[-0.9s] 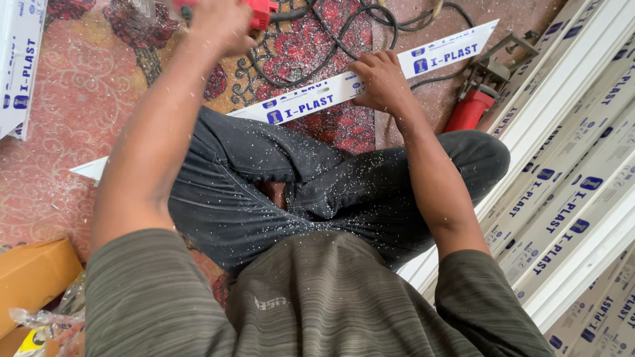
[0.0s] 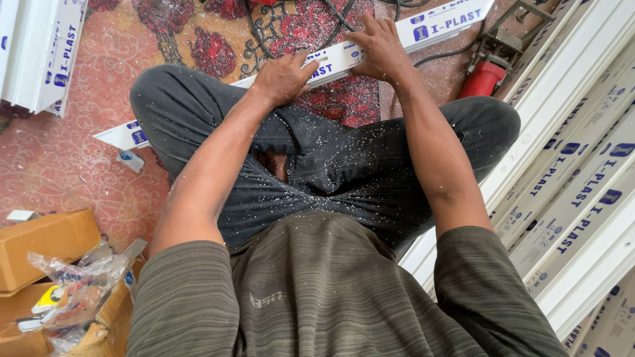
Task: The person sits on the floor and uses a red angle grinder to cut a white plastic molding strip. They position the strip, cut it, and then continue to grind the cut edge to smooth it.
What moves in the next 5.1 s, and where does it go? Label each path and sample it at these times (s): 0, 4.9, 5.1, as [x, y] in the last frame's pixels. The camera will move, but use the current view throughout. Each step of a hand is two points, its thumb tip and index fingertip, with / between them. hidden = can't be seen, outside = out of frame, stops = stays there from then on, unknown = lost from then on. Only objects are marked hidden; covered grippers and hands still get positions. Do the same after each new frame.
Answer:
white plastic molding strip: [313, 69] [311, 98] [311, 98]
black power cord with taped end: [442, 57] hidden outside
left hand: [309, 86]/[314, 61] [397, 42]/[389, 7] [378, 56]/[381, 36]

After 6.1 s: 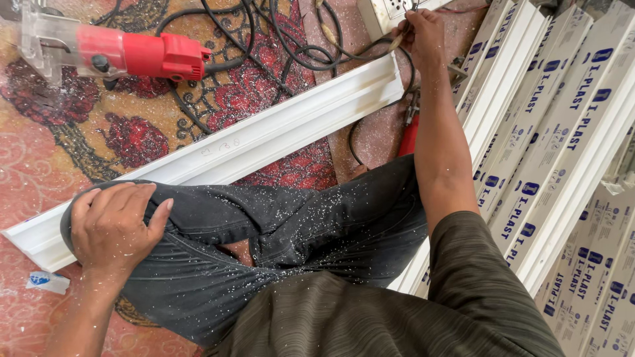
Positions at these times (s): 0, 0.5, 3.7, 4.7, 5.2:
left hand: [166, 200]/[147, 192] [164, 208]/[144, 199] [154, 210]/[135, 204] [153, 213]/[133, 207] [158, 210]/[137, 203]

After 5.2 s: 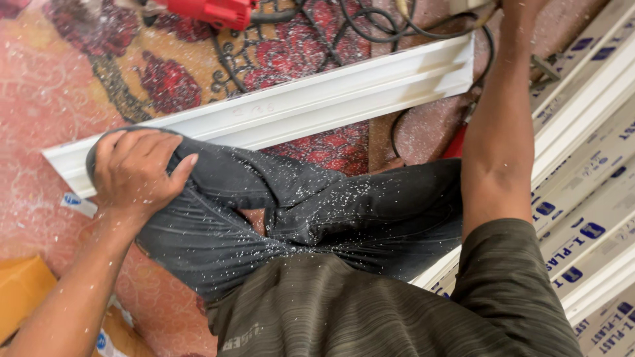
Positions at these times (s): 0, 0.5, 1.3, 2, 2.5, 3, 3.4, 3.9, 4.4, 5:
red power tool with metal guide: [456, 141] [456, 141] [500, 111] [566, 92] outside [192, 275] [192, 228] [171, 240] [169, 241] [266, 216]
left hand: [192, 156]/[173, 145] [209, 143]/[189, 138] [196, 126]/[183, 127] [189, 90]/[170, 91] [344, 146]/[345, 99] [232, 80]/[258, 66] [273, 72]/[294, 67] [275, 89]/[292, 82] [282, 99]/[299, 88] [347, 141]/[360, 136]

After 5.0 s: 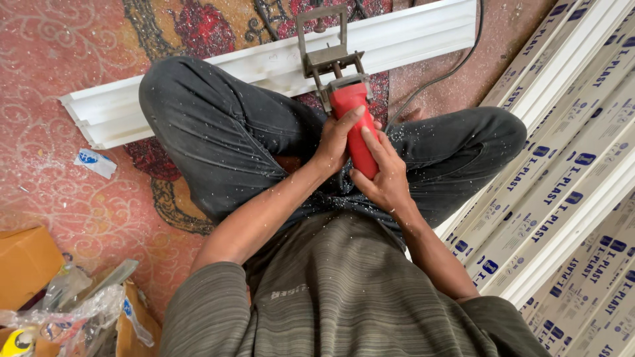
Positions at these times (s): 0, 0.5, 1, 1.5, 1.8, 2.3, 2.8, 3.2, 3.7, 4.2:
red power tool with metal guide: [351, 111] [354, 113] [357, 115] [360, 118] [363, 123] [365, 127] [364, 128] [368, 126] [365, 122] [363, 124]
left hand: [358, 109]/[366, 108] [348, 111]/[364, 112] [352, 119]/[370, 121] [360, 123]/[378, 125] [365, 126]/[383, 132] [364, 133]/[381, 135] [361, 133]/[378, 134] [364, 129]/[382, 130] [359, 128]/[383, 133] [355, 130]/[383, 137]
right hand: [355, 170]/[367, 125] [361, 173]/[370, 131] [366, 173]/[372, 131] [373, 178]/[379, 136] [378, 183]/[383, 140] [380, 187]/[383, 147] [377, 188]/[380, 149] [387, 184]/[388, 141] [379, 180]/[381, 138] [368, 178]/[368, 136]

